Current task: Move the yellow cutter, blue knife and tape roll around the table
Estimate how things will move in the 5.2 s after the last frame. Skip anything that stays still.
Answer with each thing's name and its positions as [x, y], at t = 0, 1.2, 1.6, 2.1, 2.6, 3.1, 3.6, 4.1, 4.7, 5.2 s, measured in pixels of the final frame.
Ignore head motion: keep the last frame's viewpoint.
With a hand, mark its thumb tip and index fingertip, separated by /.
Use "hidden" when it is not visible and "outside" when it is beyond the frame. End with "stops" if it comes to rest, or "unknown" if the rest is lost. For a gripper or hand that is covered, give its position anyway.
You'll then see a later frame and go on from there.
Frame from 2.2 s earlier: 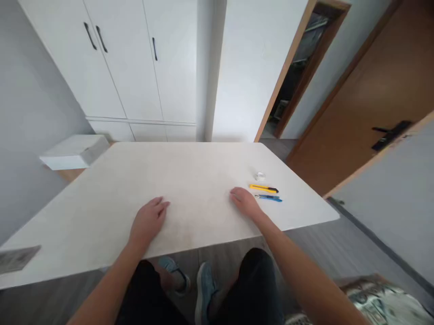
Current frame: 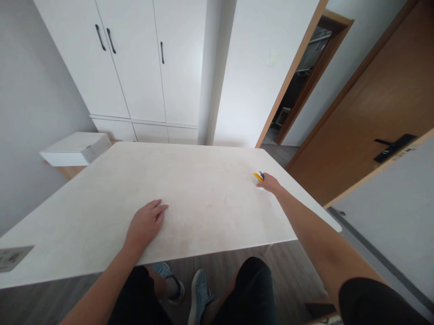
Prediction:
yellow box cutter: [260, 178] [127, 184] [123, 185] [116, 178] [110, 199] stops
blue utility knife: [262, 174] [133, 178] [130, 179] [125, 171] [102, 193] [116, 184] stops
clear tape roll: [258, 182] hidden hidden [134, 192] stops
right hand: [257, 185]/[261, 180] [126, 195]/[134, 182] [122, 194]/[131, 183] [113, 192]/[126, 176] [113, 188]/[119, 177] [227, 191]/[227, 188] [228, 204]/[229, 195] stops

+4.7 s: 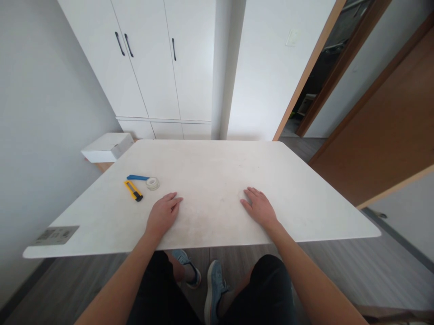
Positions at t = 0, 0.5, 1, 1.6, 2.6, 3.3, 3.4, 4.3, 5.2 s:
right hand: [243, 199]/[244, 191] [243, 200]/[244, 191] [243, 199]/[244, 191] [243, 200]/[244, 191] [243, 200]/[244, 191] [243, 200]/[244, 191] [243, 199]/[244, 191] [217, 191]/[215, 186] [153, 184]/[148, 181]

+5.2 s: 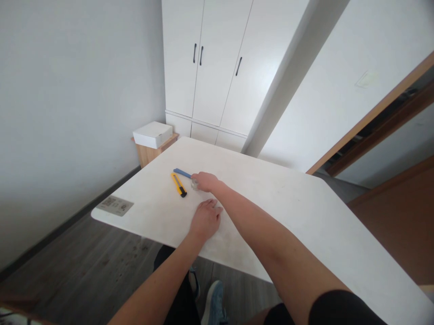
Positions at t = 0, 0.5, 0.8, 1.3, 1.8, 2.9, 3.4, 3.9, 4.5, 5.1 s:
clear tape roll: [195, 183] [196, 183] [195, 183] [193, 185] [219, 189] [255, 211] stops
right hand: [197, 184]/[192, 179] [199, 185]/[195, 177] [198, 184]/[193, 178] [196, 190]/[189, 181] [223, 193]/[218, 186] [260, 219]/[253, 209] [259, 221]/[253, 208] [264, 218]/[256, 208] [265, 219]/[255, 209] [262, 222]/[255, 209]

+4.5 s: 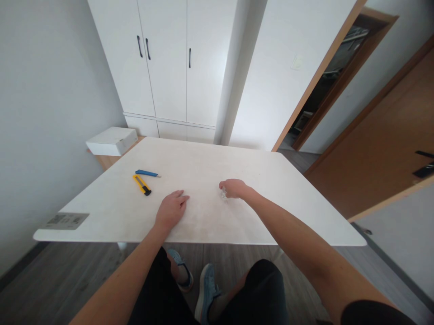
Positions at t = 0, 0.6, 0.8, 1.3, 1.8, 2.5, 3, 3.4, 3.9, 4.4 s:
right hand: [228, 196]/[221, 189] [227, 199]/[221, 190] [226, 198]/[221, 191] [226, 197]/[221, 190] [226, 198]/[221, 190] [227, 198]/[221, 190] [226, 199]/[221, 190] [226, 199]/[220, 189] [252, 209]/[251, 200] [228, 200]/[225, 182]

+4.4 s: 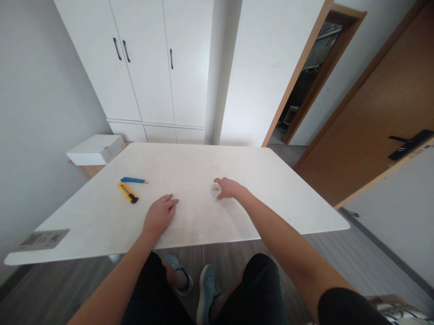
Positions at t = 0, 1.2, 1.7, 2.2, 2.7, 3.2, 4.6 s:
yellow box cutter: [128, 192] [128, 192] [128, 192] [126, 195] [258, 191] [269, 193] [271, 192]
clear tape roll: [216, 190] [266, 180] stops
right hand: [218, 199]/[214, 182] [265, 186]/[265, 176] [172, 184]/[173, 188] [135, 197]/[137, 194] [267, 192]/[261, 191] [277, 194]/[271, 190] [136, 175]/[135, 169]

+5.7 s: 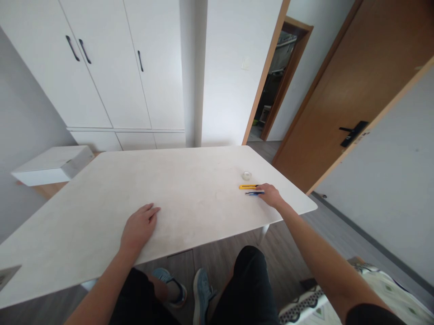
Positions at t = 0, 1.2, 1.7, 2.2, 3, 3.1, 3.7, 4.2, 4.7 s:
yellow box cutter: [250, 187] [250, 187] [250, 187] [250, 187] [250, 187] [250, 187] [250, 187] [246, 187] [253, 168]
blue utility knife: [256, 193] [258, 193] [258, 193] [258, 193] [258, 193] [258, 193] [255, 186] [250, 187] [256, 170]
right hand: [259, 194]/[255, 189] [204, 206]/[205, 195] [205, 206]/[205, 195] [205, 206]/[205, 195] [209, 204]/[207, 199] [221, 199]/[216, 197] [259, 189]/[254, 187] [254, 191]/[251, 187] [250, 174]/[253, 171]

